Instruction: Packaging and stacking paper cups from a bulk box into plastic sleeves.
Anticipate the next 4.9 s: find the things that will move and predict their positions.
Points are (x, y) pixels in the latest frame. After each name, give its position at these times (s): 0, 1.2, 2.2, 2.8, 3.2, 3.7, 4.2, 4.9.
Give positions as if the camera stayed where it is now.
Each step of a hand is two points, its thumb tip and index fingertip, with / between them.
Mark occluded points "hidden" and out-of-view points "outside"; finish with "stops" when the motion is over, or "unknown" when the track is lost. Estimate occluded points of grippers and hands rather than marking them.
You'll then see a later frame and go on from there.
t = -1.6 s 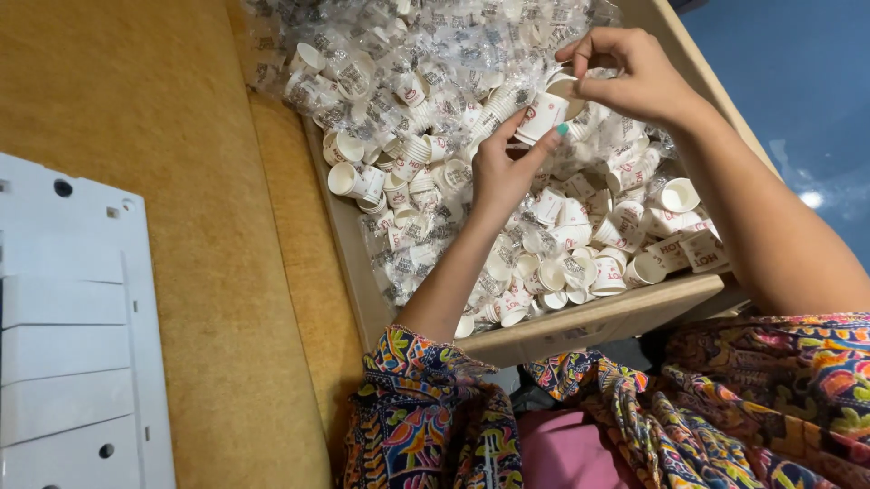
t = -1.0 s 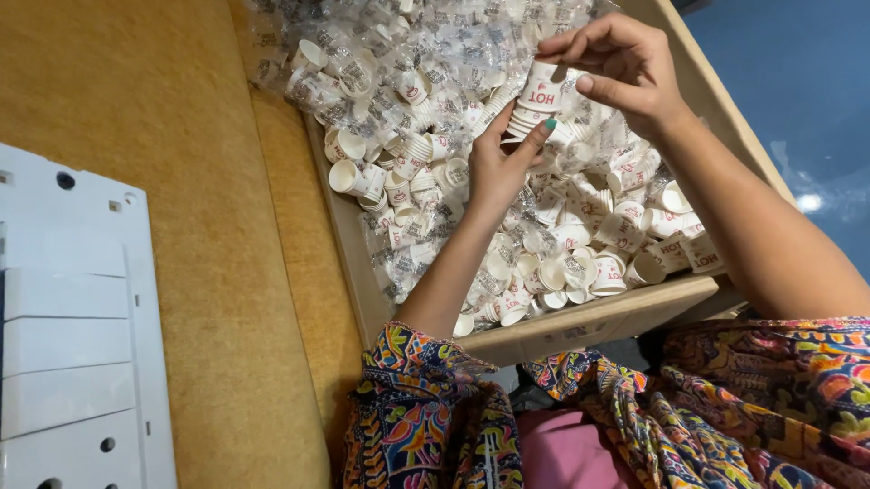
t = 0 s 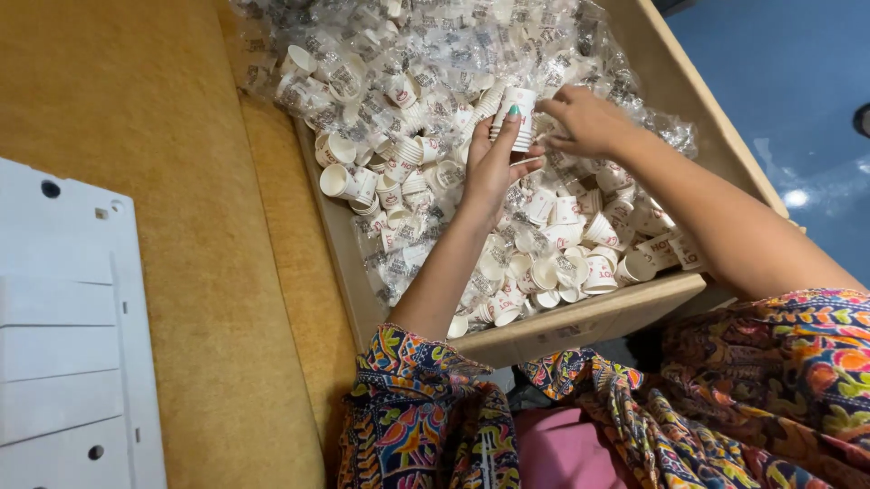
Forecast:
tall stack of white paper cups: (514, 120) (497, 112) (531, 133) (513, 125) (515, 123) (517, 129) (516, 126) (503, 116)
white paper cup with red print: hidden hidden hidden hidden (569, 91) (564, 84) (528, 79) hidden
left hand: (511, 116)/(513, 118) (492, 109)/(496, 106) (537, 127)/(527, 101) (511, 115)/(513, 111) (514, 117)/(513, 113) (522, 117)/(526, 109) (508, 110)/(527, 110) (478, 108)/(503, 112)
right hand: (546, 142)/(539, 108) (529, 155)/(522, 144) (548, 62)/(515, 92) (540, 168)/(543, 152) (545, 117)/(551, 105) (556, 117)/(537, 61) (532, 108)/(515, 36) (548, 232)/(533, 195)

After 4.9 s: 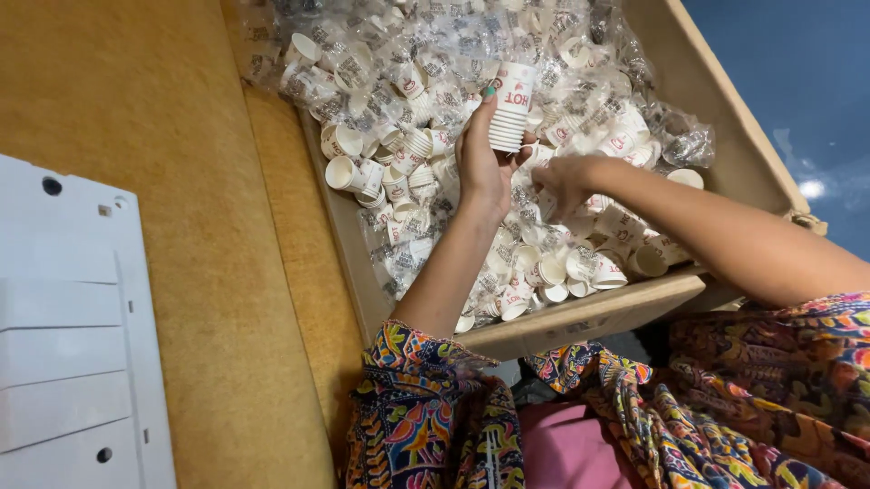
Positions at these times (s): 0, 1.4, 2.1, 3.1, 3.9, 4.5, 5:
tall stack of white paper cups: (511, 107) (539, 137) (537, 121) (517, 119) (526, 123) (539, 129) (528, 131)
white paper cup with red print: hidden hidden hidden hidden (578, 58) (602, 56) (561, 43)
left hand: (485, 99)/(511, 103) (540, 121)/(546, 130) (537, 123)/(530, 108) (515, 104)/(527, 113) (522, 108)/(536, 118) (537, 115)/(549, 120) (524, 114)/(536, 112)
right hand: (555, 227)/(540, 189) (568, 129)/(508, 97) (602, 139)/(599, 122) (565, 55)/(535, 84) (586, 44)/(592, 46) (611, 13)/(593, 50) (566, 75)/(567, 23)

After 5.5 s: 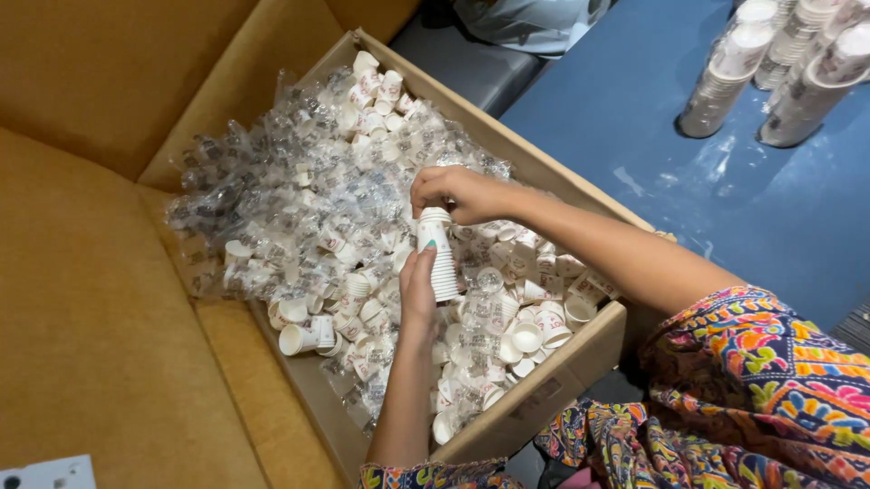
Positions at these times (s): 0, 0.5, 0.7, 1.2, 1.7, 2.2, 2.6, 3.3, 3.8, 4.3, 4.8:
white paper cup with red print: hidden hidden hidden hidden hidden hidden (451, 181) (438, 222) hidden hidden hidden
left hand: (428, 248)/(439, 250) (415, 241)/(426, 239) (409, 240)/(423, 238) (418, 240)/(431, 240) (419, 240)/(431, 238) (422, 240)/(434, 237) (425, 241)/(438, 240) (435, 239)/(443, 236) (416, 232)/(433, 233) (417, 234)/(437, 233) (419, 242)/(435, 241)
right hand: (443, 220)/(420, 214) (435, 215)/(421, 190) (490, 313)/(469, 298) (497, 327)/(477, 311) (473, 335)/(442, 296) (479, 303)/(476, 303) (449, 205)/(439, 178) (426, 236)/(408, 232) (490, 344)/(488, 339) (518, 332)/(506, 322) (465, 210)/(459, 188)

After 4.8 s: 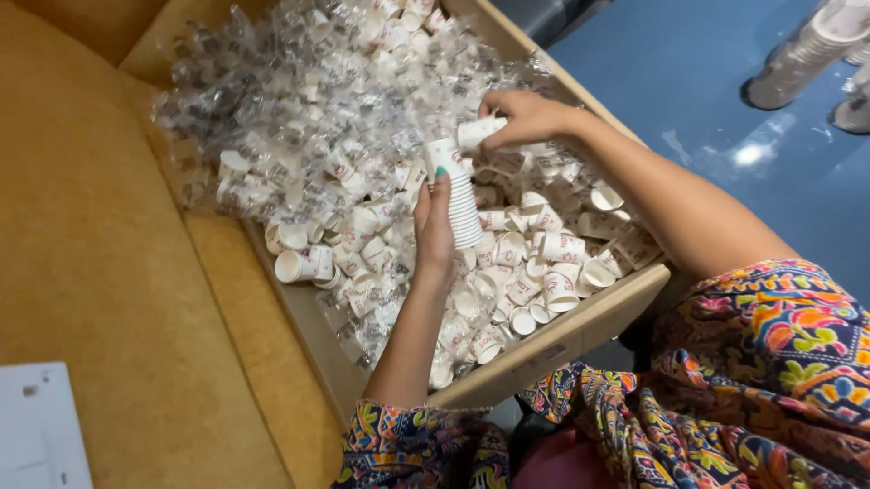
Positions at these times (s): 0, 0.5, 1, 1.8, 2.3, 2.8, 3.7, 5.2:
tall stack of white paper cups: (455, 194) (440, 194) (450, 190) (445, 178) (438, 195) (443, 193) (430, 182) (514, 137)
short stack of nested paper cups: (478, 133) (468, 128) (462, 110) (467, 134) hidden hidden hidden hidden
short stack of nested paper cups: hidden (498, 86) (494, 98) (497, 74) (440, 128) hidden hidden hidden
left hand: (437, 177)/(454, 178) (437, 173)/(451, 172) (469, 180)/(452, 161) (469, 182)/(436, 148) (466, 179)/(431, 151) (428, 166)/(462, 161) (420, 171)/(454, 160) (400, 184)/(429, 132)
right hand: (489, 148)/(484, 122) (490, 127)/(470, 96) (489, 127)/(459, 102) (512, 34)/(489, 42) (444, 134)/(443, 106) (450, 118)/(429, 129) (488, 148)/(496, 139) (525, 141)/(571, 54)

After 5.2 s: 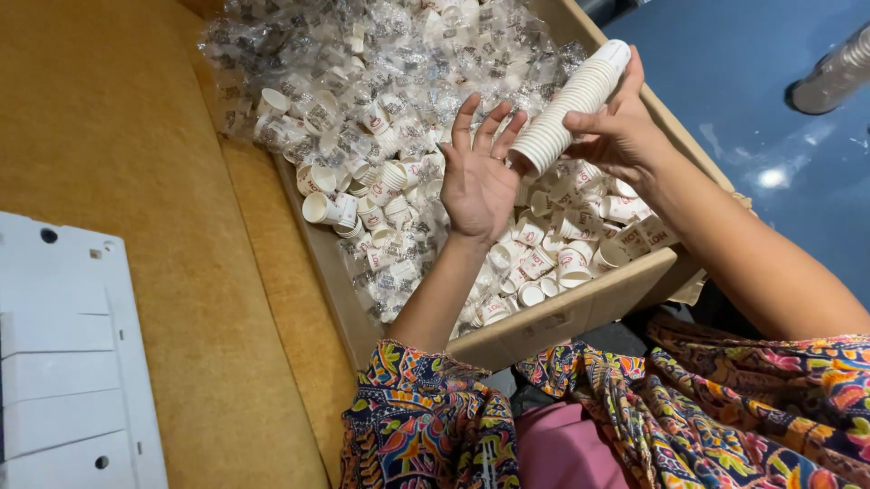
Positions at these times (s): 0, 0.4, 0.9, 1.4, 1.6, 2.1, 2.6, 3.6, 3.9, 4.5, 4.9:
tall stack of white paper cups: (571, 109) (739, 59) (798, 115) (815, 113) stops
clear printed plastic sleeve: hidden hidden hidden hidden (553, 161) (636, 115) (674, 122) (619, 265) (669, 265) outside outside
left hand: (442, 143)/(476, 95) (425, 141)/(471, 103) (452, 138)/(489, 131) (450, 138)/(485, 133) (446, 141)/(482, 136) (531, 148)/(521, 123) (516, 155)/(512, 148) (577, 192)/(583, 175) (567, 179)/(567, 170) (740, 111)/(775, 98) (844, 64)/outside
right hand: (569, 121)/(628, 40) (713, 85)/(821, 11) (764, 145)/outside (559, 172)/(564, 148) (555, 164)/(560, 149) (697, 91)/(747, 34) (794, 96)/(854, 55) (611, 175)/(578, 168) (613, 179)/(614, 179) outside outside

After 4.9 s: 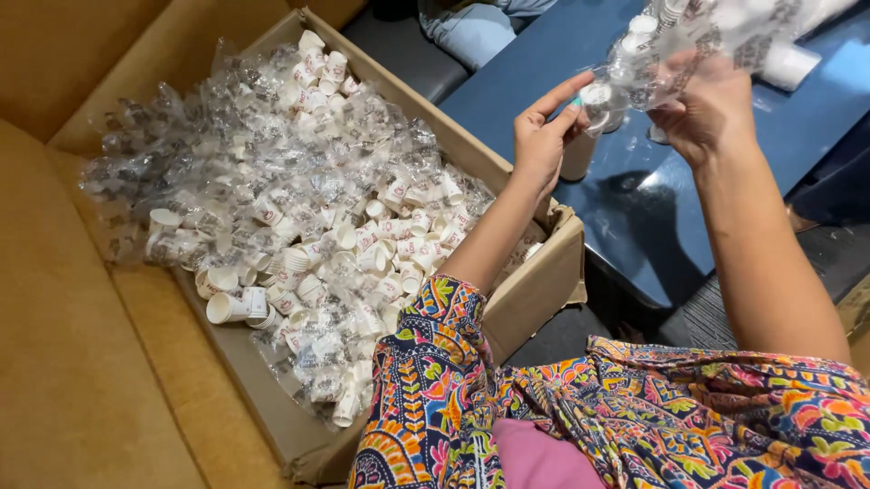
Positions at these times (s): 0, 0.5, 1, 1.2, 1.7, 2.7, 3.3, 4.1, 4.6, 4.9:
tall stack of white paper cups: (585, 133) (585, 133) (603, 135) (607, 126) (627, 96) (666, 107) (599, 137) (616, 145) (632, 151) (620, 164)
clear printed plastic sleeve: (693, 54) (580, 47) (603, 134) (607, 128) (629, 96) (665, 108) (601, 135) (619, 147) (632, 153) (619, 167)
left hand: (581, 104)/(587, 77) (567, 141)/(572, 110) (571, 162)/(573, 157) (578, 170)/(577, 158) (580, 151)/(604, 125) (596, 112)/(617, 79) (602, 161)/(596, 101) (627, 149)/(620, 120) (652, 158)/(640, 113) (629, 134)/(634, 115)
right hand: (661, 75)/(673, 57) (617, 102)/(623, 89) (615, 155)/(619, 156) (616, 149)/(622, 144) (654, 113)/(649, 118) (613, 129)/(603, 131) (647, 118)/(641, 110) (641, 127)/(646, 117) (652, 124)/(667, 117) (639, 133)/(654, 123)

